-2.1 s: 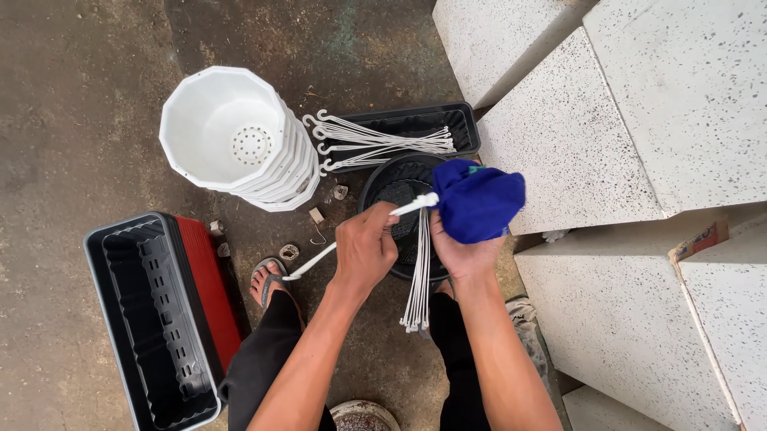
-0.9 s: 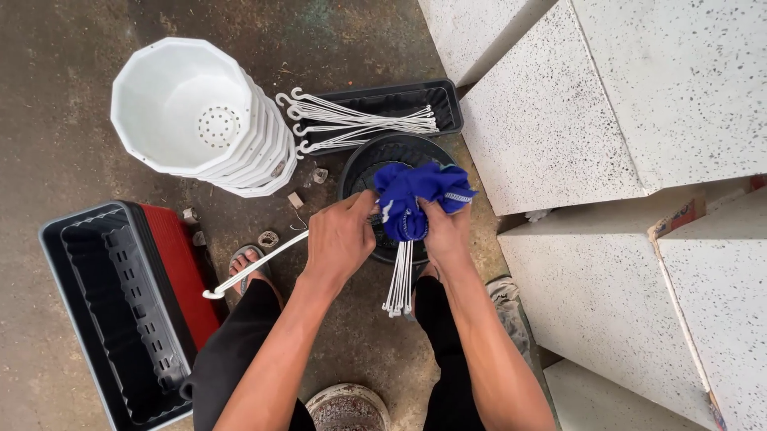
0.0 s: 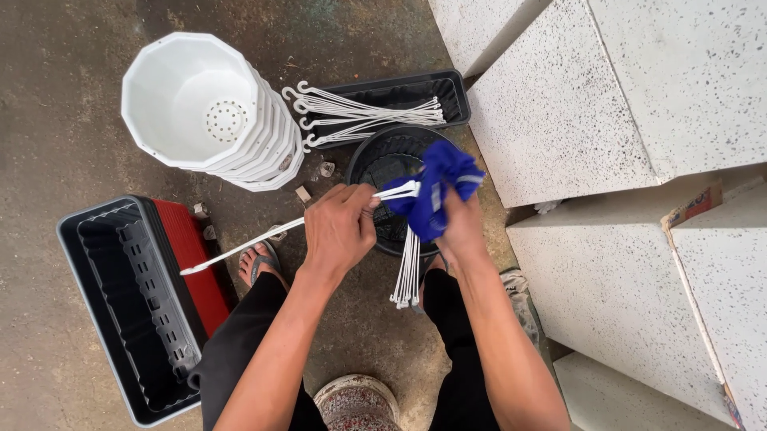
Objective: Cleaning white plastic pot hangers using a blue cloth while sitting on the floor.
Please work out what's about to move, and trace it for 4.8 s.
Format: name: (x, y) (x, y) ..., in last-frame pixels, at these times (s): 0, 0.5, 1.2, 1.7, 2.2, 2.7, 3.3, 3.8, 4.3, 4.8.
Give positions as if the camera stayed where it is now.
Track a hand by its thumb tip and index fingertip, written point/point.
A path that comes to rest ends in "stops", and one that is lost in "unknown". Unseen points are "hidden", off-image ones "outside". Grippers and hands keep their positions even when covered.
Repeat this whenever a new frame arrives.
blue cloth: (440, 186) (429, 197) (416, 196) (423, 197) (441, 182) (452, 175) (416, 189) (453, 160) (451, 164) (416, 177)
white plastic pot hanger: (302, 221) (317, 219) (322, 219) (325, 224) (341, 220) (324, 210) (312, 201) (295, 199) (302, 199) (303, 207)
left hand: (372, 194)/(370, 211) (369, 192)/(367, 211) (362, 186)/(363, 212) (392, 200)/(386, 203) (392, 194)/(392, 209) (372, 178)/(377, 195) (371, 192)/(378, 202) (363, 179)/(371, 182) (357, 180)/(368, 183) (365, 188)/(371, 196)
right hand: (431, 172)/(427, 168) (425, 176)/(420, 168) (411, 186)/(412, 165) (411, 184)/(409, 186) (447, 176)/(446, 173) (435, 161)/(436, 168) (409, 169)/(414, 193) (465, 155)/(446, 135) (464, 165)/(450, 150) (414, 157)/(416, 159)

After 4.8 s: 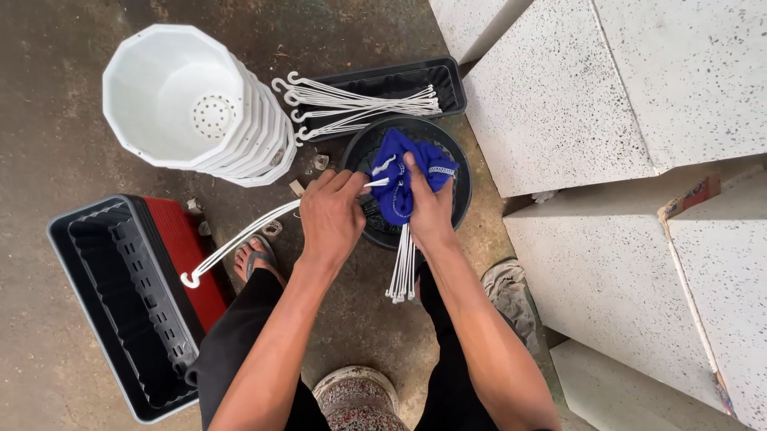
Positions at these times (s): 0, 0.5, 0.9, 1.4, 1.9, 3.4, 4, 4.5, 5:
blue cloth: (407, 174) (414, 166) (426, 161) (389, 169) (441, 152) (415, 180) (411, 179) (422, 187) (423, 187)
white plastic pot hanger: (294, 206) (305, 221) (305, 240) (301, 233) (309, 234) (313, 229) (311, 231) (307, 232) (310, 223)
left hand: (357, 185)/(363, 194) (359, 175)/(362, 204) (376, 190)/(379, 217) (358, 172)/(363, 207) (352, 168)/(374, 195) (375, 186)/(375, 217) (384, 197)/(369, 233) (379, 206)/(366, 232) (379, 189)/(367, 218)
right hand: (405, 153)/(408, 155) (395, 167)/(405, 147) (423, 155)/(423, 150) (401, 152)/(402, 157) (400, 151)/(400, 145) (408, 153)/(420, 160) (391, 175)/(410, 153) (409, 172)/(409, 166) (408, 175)/(423, 156)

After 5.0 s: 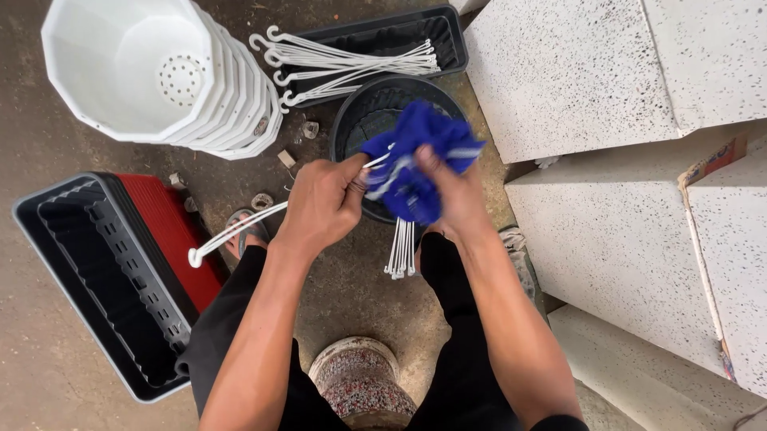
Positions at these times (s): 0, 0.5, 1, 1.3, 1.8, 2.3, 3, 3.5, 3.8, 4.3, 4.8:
blue cloth: (419, 158) (403, 149) (405, 132) (378, 168) (420, 134) (382, 141) (399, 148) (375, 207) (343, 286) (340, 328) (386, 244)
white plastic pot hanger: (294, 202) (291, 205) (306, 203) (300, 216) (335, 154) (334, 167) (344, 176) (386, 256) (338, 356) (350, 428) (375, 376)
left hand: (370, 161)/(357, 195) (365, 162)/(358, 196) (353, 149)/(362, 185) (361, 159)/(353, 199) (374, 148)/(368, 140) (345, 154)/(358, 146) (356, 174)/(369, 166) (403, 252)/(418, 231) (357, 409)/(396, 367) outside outside
right hand: (403, 145)/(419, 121) (399, 139)/(411, 124) (414, 129)/(394, 120) (376, 176)/(375, 153) (374, 143)/(372, 142) (368, 136)/(378, 117) (403, 125)/(402, 111) (386, 264)/(367, 213) (338, 339)/(318, 330) (360, 410)/(338, 334) (360, 280)/(375, 233)

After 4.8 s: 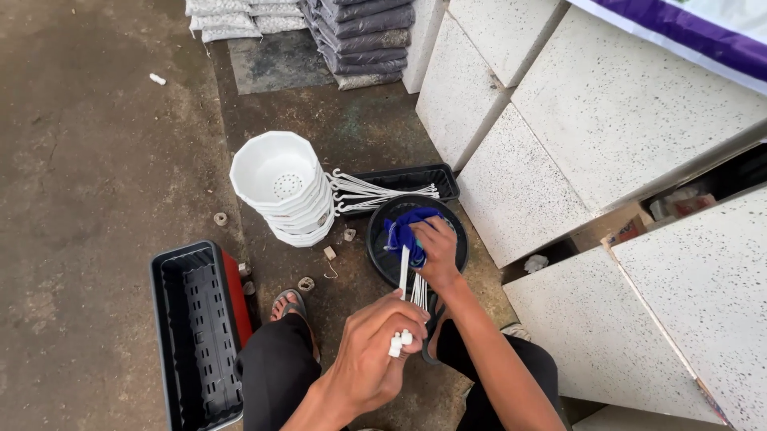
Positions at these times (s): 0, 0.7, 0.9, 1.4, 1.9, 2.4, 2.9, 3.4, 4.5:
blue cloth: (409, 233) (409, 246) (391, 270) (387, 256) (371, 281) (396, 187) (420, 209) (402, 241) (459, 212)
white plastic pot hanger: (404, 278) (399, 265) (379, 183) (411, 142) (418, 162) (400, 174) (395, 187) (398, 175) hidden
left hand: (402, 331)/(415, 343) (406, 281)/(418, 287) (388, 232)/(339, 183) (376, 281)/(385, 284) (358, 289)/(368, 299) (352, 291)/(363, 301) (339, 281)/(349, 285) (340, 207)/(337, 212) (391, 299)/(378, 316)
right hand: (395, 248)/(402, 234) (414, 249)/(416, 240) (389, 264)/(392, 261) (382, 242)/(382, 248) (363, 269)/(366, 277) (387, 176)/(394, 180) (408, 188)/(424, 198) (390, 232)/(403, 238) (458, 198)/(456, 207)

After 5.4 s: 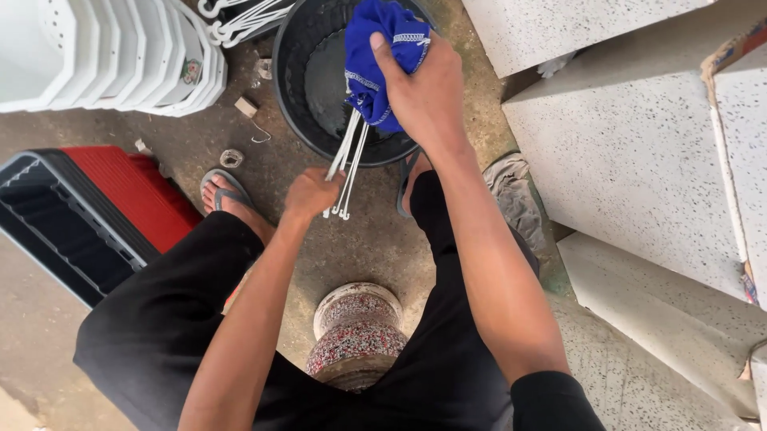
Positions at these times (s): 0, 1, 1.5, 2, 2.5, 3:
blue cloth: (383, 62) (393, 55) (410, 52) (363, 44) (330, 119) (352, 121)
white plastic pot hanger: (350, 134) (357, 150) (344, 112) (318, 64) (330, 107) (363, 99)
left hand: (341, 172)/(336, 191) (364, 111)/(357, 118) (351, 103)/(347, 99) (322, 104)/(330, 78) (319, 165)/(314, 160) (309, 171)/(318, 160)
right hand: (373, 34)/(386, 46) (384, 27)/(395, 41) (403, 27)/(416, 43) (348, 19)/(363, 10) (309, 123)/(318, 106) (345, 110)/(349, 108)

